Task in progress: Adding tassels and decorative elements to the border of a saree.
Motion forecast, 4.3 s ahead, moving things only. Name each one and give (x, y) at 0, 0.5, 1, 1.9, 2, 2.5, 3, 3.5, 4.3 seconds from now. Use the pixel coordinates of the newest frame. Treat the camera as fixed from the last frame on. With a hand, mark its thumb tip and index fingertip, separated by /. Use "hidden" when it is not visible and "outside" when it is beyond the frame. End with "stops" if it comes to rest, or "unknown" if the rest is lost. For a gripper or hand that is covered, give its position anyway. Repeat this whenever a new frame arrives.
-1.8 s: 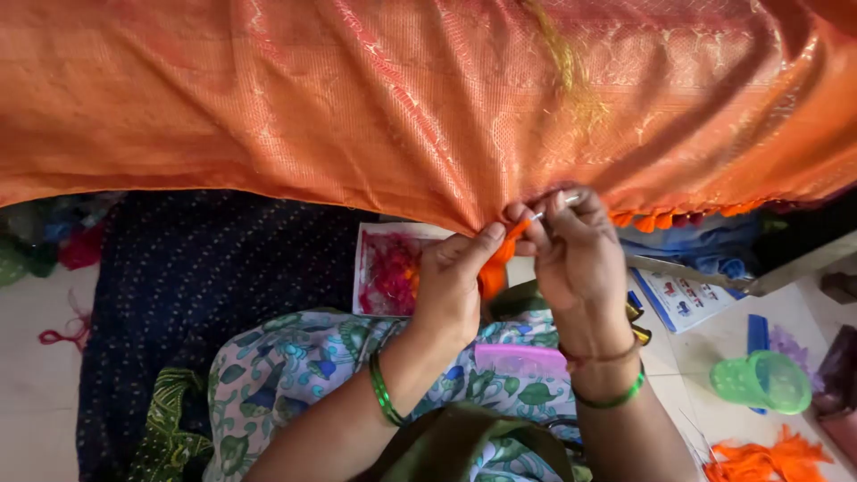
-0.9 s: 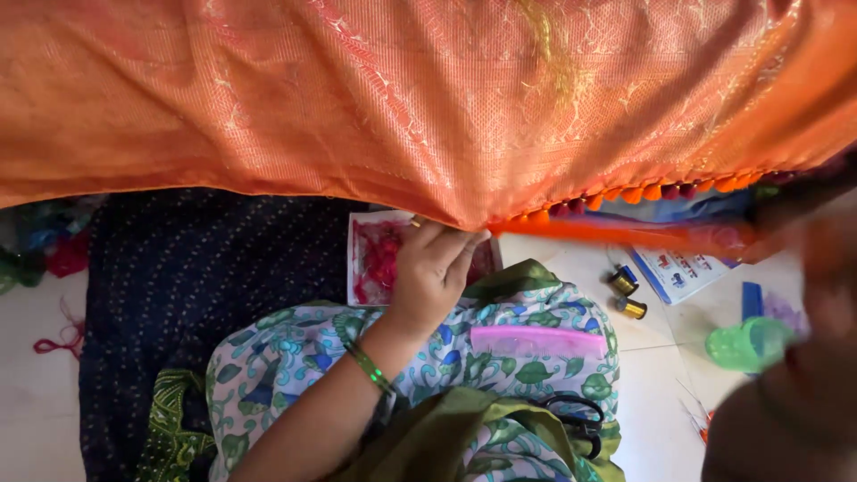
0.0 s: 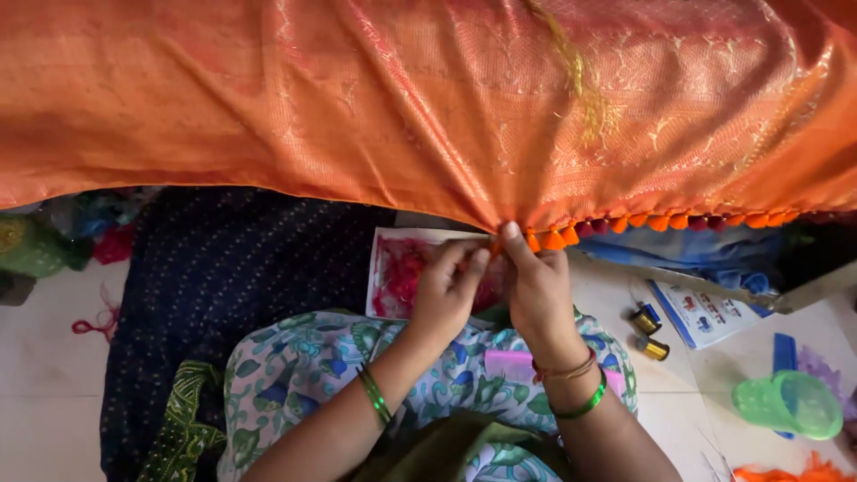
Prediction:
orange thread bundle: (494, 250) (494, 287) (500, 292) (491, 277) (493, 276) (478, 278) (457, 282) (490, 243) (492, 267)
pink comb: (536, 367) (536, 367) (536, 367) (523, 389) (528, 361) (560, 325) (560, 281) (489, 408) (489, 408)
left hand: (483, 252)/(488, 246) (504, 249)/(505, 247) (515, 239)/(524, 241) (507, 238)/(512, 219) (509, 239)/(513, 232) (502, 227)/(508, 219) (499, 235)/(504, 225) (490, 250)/(497, 257) (493, 246)/(499, 247)
right hand: (514, 227)/(507, 223) (514, 251)/(507, 248) (516, 261)/(516, 283) (530, 386)/(515, 368) (550, 365)/(524, 344) (542, 302)/(521, 286) (545, 286)/(523, 262) (500, 367)/(502, 330) (505, 264)/(495, 252)

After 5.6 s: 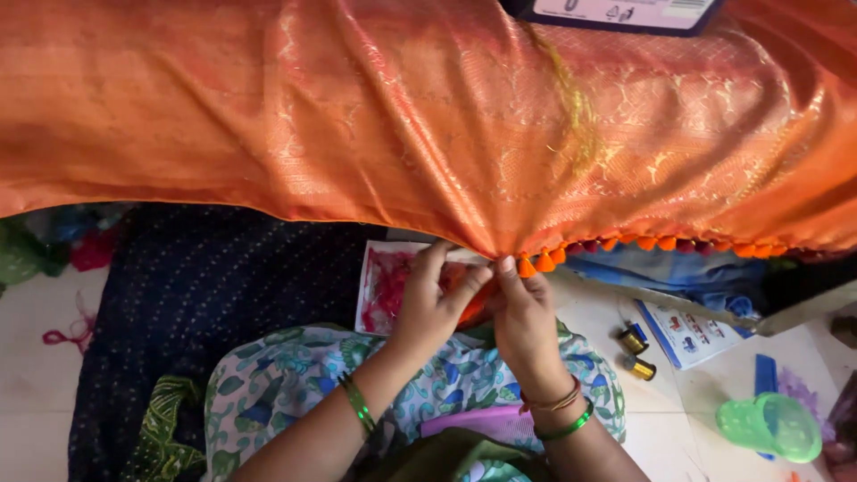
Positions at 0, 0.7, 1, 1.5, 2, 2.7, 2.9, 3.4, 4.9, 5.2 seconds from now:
orange thread bundle: (475, 303) (476, 289) (493, 276) (478, 296) (484, 302) (467, 321) (485, 316) (496, 268) (461, 305) (489, 244)
gold thread strand: hidden hidden (574, 104) hidden hidden (480, 323) (490, 294) (500, 315) (488, 260) (479, 242)
left hand: (481, 267)/(465, 244) (487, 259)/(494, 260) (496, 261)/(499, 263) (500, 265)/(500, 274) (481, 250)/(493, 256) (493, 257)/(502, 269) (483, 259)/(493, 266) (487, 246)/(500, 256) (491, 267)/(504, 257) (475, 250)/(481, 249)
right hand: (508, 257)/(492, 257) (646, 197)/(635, 210) (579, 86)/(582, 75) (603, 224)/(587, 226) (590, 298)/(573, 304) (497, 314)/(484, 270) (490, 318)/(467, 264) (547, 352)/(555, 314) (492, 248)/(480, 246) (464, 230)/(461, 225)

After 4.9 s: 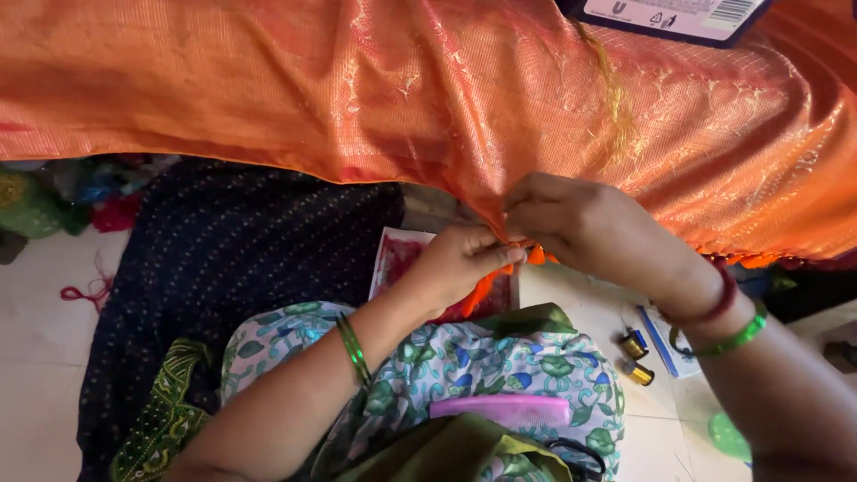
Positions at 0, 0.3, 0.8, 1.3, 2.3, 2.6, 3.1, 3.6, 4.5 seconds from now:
orange thread bundle: (482, 288) (513, 233) (519, 233) (516, 242) (493, 276) (487, 285) (518, 240) (525, 245) (542, 256)
gold thread strand: (516, 242) (506, 226) (553, 260) (525, 254) (522, 242) (526, 248) (522, 239) (516, 235) (507, 228)
left hand: (514, 252)/(527, 245) (499, 236)/(504, 236) (514, 243)/(518, 247) (512, 247)/(512, 248) (514, 245)/(516, 250) (515, 249)/(516, 252) (511, 247)/(511, 243) (519, 236)/(518, 228) (480, 216)/(482, 223)
right hand: (525, 226)/(515, 222) (497, 210)/(494, 205) (539, 214)/(541, 206) (537, 268)/(542, 260) (546, 213)/(545, 210) (548, 250)/(545, 241) (553, 241)/(527, 224) (519, 212)/(515, 208) (523, 232)/(523, 241)

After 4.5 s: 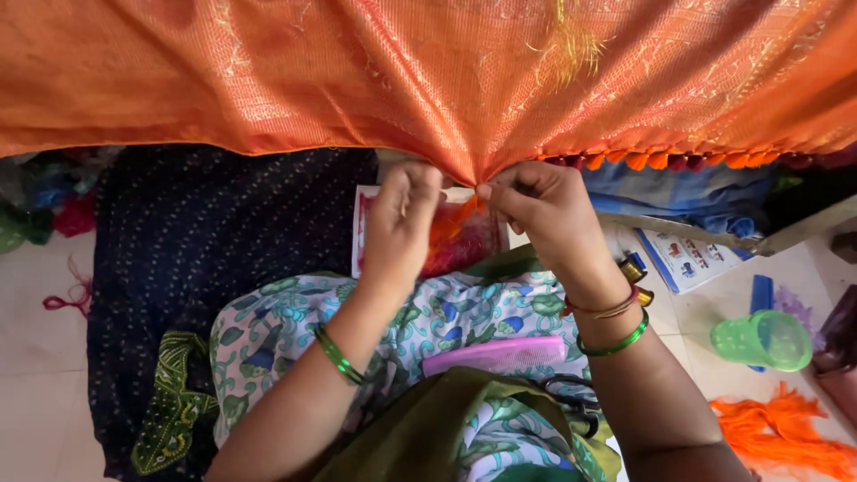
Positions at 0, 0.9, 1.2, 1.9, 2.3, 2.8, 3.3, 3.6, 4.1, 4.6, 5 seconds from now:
orange thread bundle: (455, 221) (455, 221) (455, 221) (455, 221) (455, 221) (455, 221) (455, 221) (455, 221) (455, 221) (468, 238) (474, 245)
gold thread strand: (466, 187) (477, 200) (478, 201) (480, 202) (481, 203) (489, 204) (488, 203) (476, 200) (476, 198) (483, 202) (488, 205)
left hand: (434, 178)/(439, 185) (475, 213)/(470, 211) (476, 224)/(483, 209) (453, 216)/(460, 181) (474, 213)/(471, 211) (487, 234)/(486, 221) (469, 205)/(480, 181) (459, 205)/(456, 203) (448, 188)/(448, 194) (485, 215)/(482, 205) (461, 204)/(467, 212)
right hand: (484, 190)/(487, 198) (487, 196)/(493, 194) (514, 215)/(494, 205) (483, 222)/(472, 201) (497, 212)/(497, 196) (512, 192)/(522, 189) (497, 220)/(500, 218) (506, 211)/(495, 199) (517, 210)/(495, 196) (513, 203)/(503, 193) (495, 206)/(475, 195)

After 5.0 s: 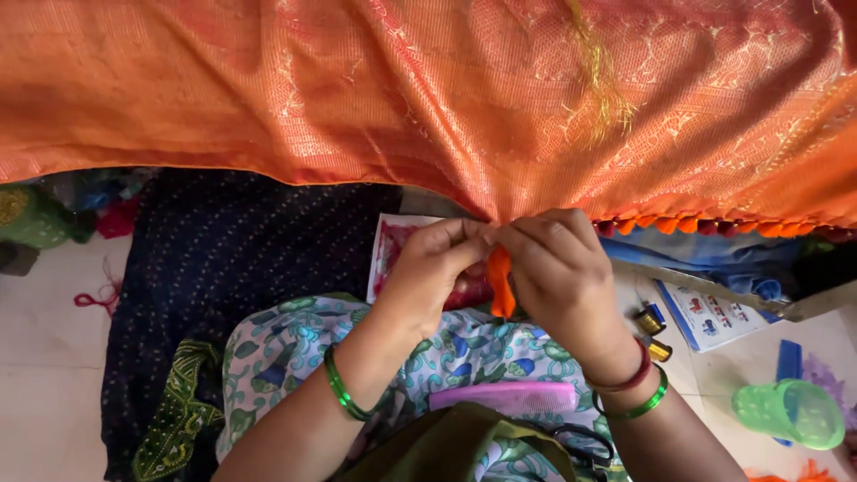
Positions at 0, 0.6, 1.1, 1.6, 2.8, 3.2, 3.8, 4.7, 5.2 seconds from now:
orange thread bundle: (499, 278) (477, 281) (477, 281) (477, 281) (469, 218) (456, 265) (458, 262) (474, 255) (476, 243)
black-handled scissors: (584, 450) (584, 450) (584, 450) (584, 450) hidden (595, 426) (559, 308) (618, 277) (587, 242)
gold thread strand: (515, 240) (524, 246) (526, 239) (497, 240) (482, 221) (477, 219) (469, 215) hidden hidden
left hand: (488, 237)/(493, 245) (510, 241)/(509, 241) (502, 230)/(492, 230) (478, 221)/(473, 223) (480, 239)/(479, 240) (469, 215)/(462, 221) (456, 221)/(452, 225) (482, 207)/(495, 209) (479, 213)/(490, 218)
right hand: (522, 243)/(504, 231) (533, 253)/(528, 234) (554, 246)/(556, 240) (535, 247)/(537, 254) unknown

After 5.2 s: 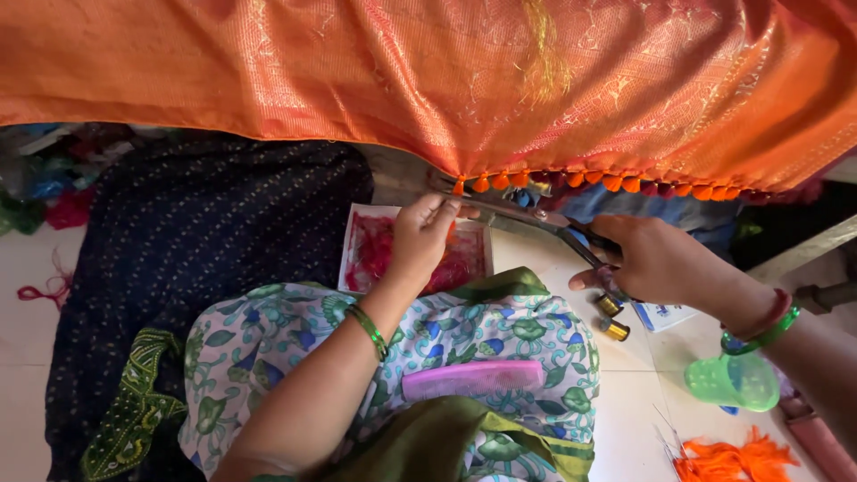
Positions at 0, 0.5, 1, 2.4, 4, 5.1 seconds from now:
orange thread bundle: (451, 230) (441, 262) (407, 260) (407, 267) (586, 362) (586, 362)
black-handled scissors: (556, 224) (548, 225) (564, 299) hidden hidden (612, 279)
left hand: (454, 201)/(465, 207) (458, 206)/(466, 212) (412, 225)/(420, 227) (399, 243)/(415, 246) (496, 183)/(497, 176) (500, 201)/(505, 189)
right hand: (569, 288)/(604, 248) (556, 288)/(584, 246) (583, 343)/(597, 320) (443, 254)/(430, 251) (593, 442)/(591, 427) (646, 337)/(661, 308)

